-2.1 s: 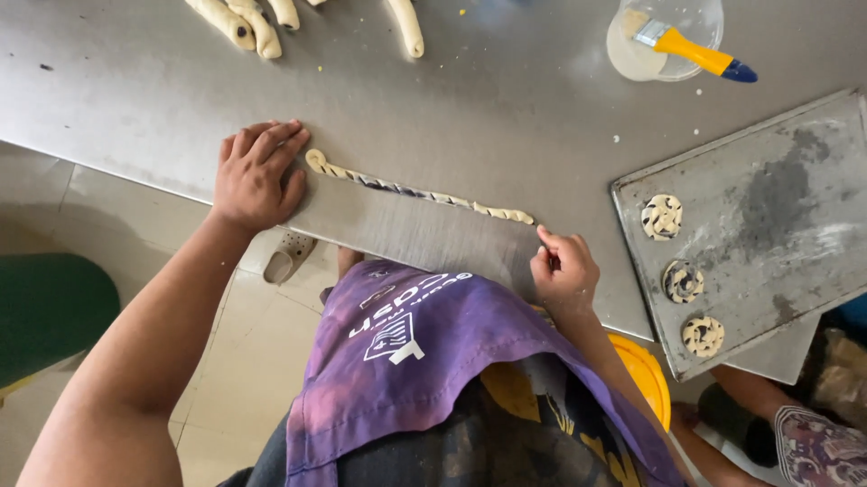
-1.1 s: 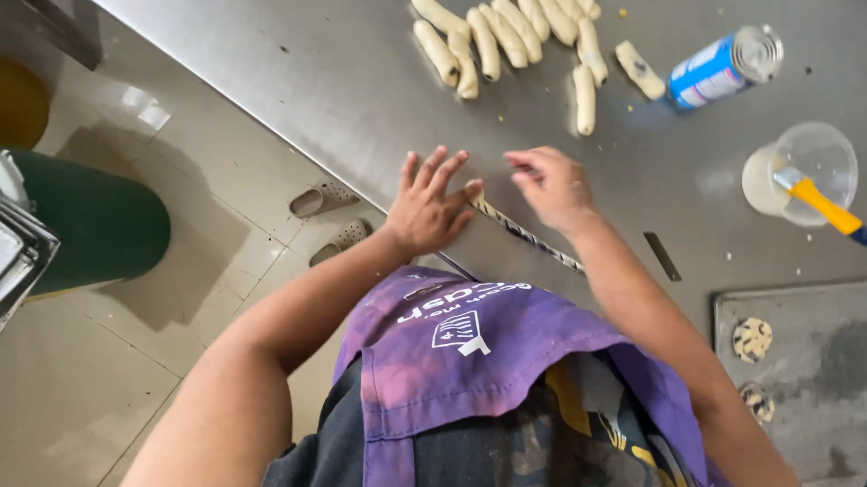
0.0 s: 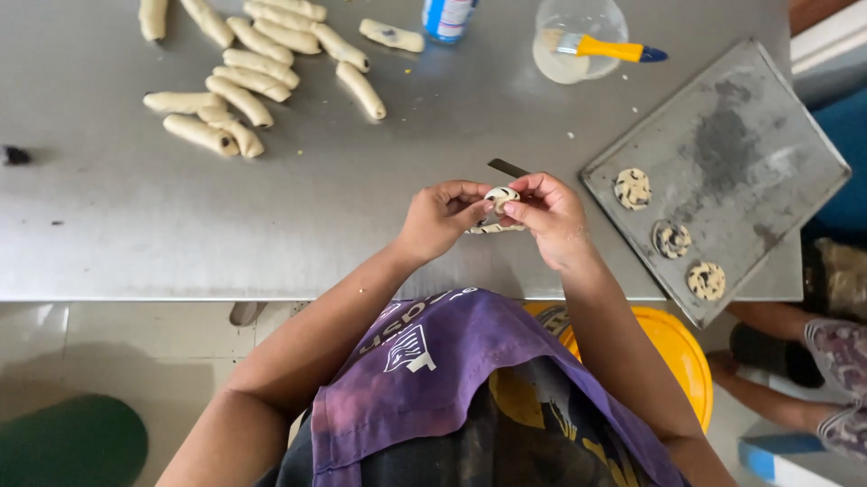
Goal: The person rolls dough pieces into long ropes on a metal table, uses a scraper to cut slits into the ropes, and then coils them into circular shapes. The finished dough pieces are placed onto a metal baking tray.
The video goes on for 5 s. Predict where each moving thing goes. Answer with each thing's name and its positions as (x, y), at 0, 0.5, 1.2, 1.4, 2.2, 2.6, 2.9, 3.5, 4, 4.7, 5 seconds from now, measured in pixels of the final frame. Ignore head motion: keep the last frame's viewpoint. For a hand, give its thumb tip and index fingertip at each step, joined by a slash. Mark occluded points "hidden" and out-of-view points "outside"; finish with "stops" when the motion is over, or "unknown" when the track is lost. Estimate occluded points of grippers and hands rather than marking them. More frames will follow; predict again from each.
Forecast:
twisted dough rope with dark filling: (500, 207) (531, 218) (549, 218) (539, 227) (634, 183) (612, 185) (583, 170) (623, 223) (693, 239) (680, 207) (639, 164)
left hand: (493, 205)/(492, 191) (523, 229)/(538, 188) (543, 221)/(548, 209) (548, 233)/(558, 218) (633, 200)/(636, 170) (636, 205)/(672, 161) (548, 184)/(568, 150) (673, 238)/(711, 219) (733, 216)/(752, 203) (712, 180)/(711, 181) (667, 143)/(662, 137)
right hand: (504, 207)/(511, 187) (549, 226)/(554, 205) (557, 226)/(565, 212) (544, 246)/(563, 197) (638, 199)/(678, 158) (595, 207)/(621, 147) (574, 190)/(611, 130) (645, 253)/(718, 157) (734, 244)/(746, 224) (725, 190)/(732, 187) (687, 158)/(696, 155)

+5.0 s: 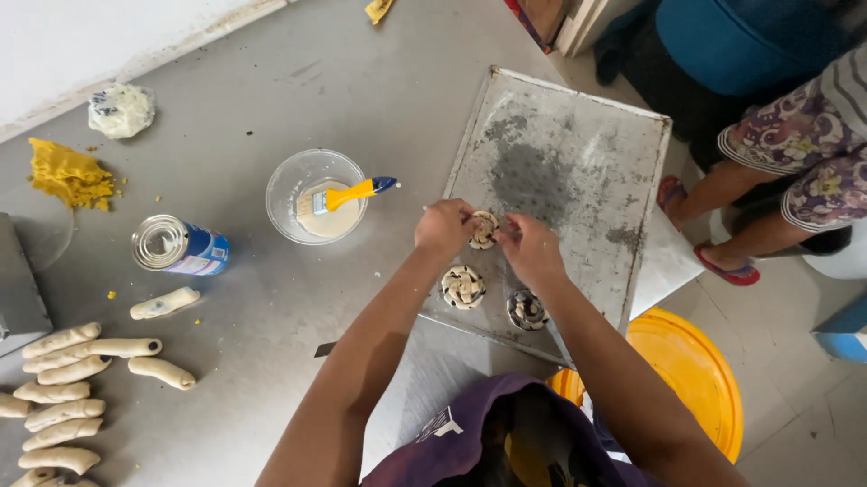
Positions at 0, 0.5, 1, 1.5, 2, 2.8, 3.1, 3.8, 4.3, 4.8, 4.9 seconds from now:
short filled dough log: outside outside outside outside outside outside outside hidden hidden (300, 462) (305, 463)
left hand: (476, 220)/(471, 214) (428, 261)/(425, 240) (423, 300)/(411, 269) (421, 296)/(410, 265) (318, 474)/(303, 435) outside/(266, 475) (231, 486)/(197, 470) unknown
right hand: (495, 233)/(507, 217) (462, 254)/(471, 221) (463, 262)/(475, 224) (535, 466)/(531, 444) (449, 439)/(447, 420) (387, 396)/(383, 381) (385, 398)/(382, 384) (386, 400)/(385, 394) (384, 399)/(380, 395) stops

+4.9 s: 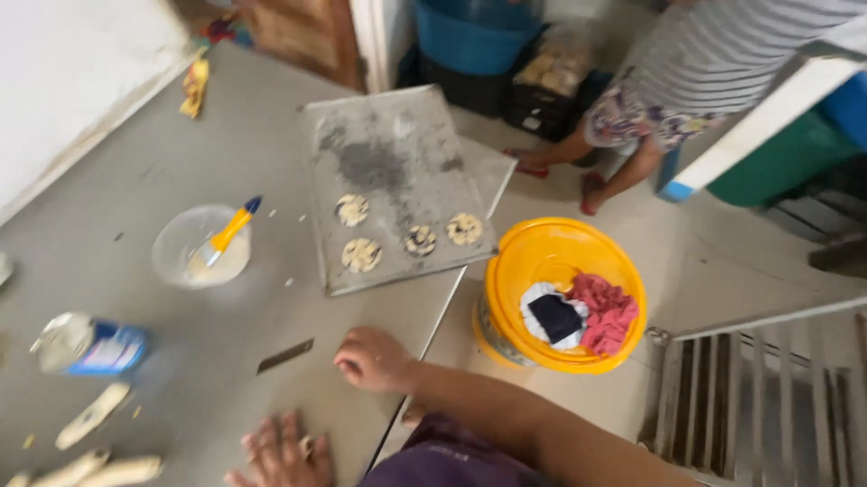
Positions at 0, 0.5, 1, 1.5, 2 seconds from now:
short filled dough log: (301, 448) outside (270, 486) hidden hidden
left hand: (316, 434)/(285, 414) (269, 391)/(214, 381) (343, 471)/(300, 450) unknown

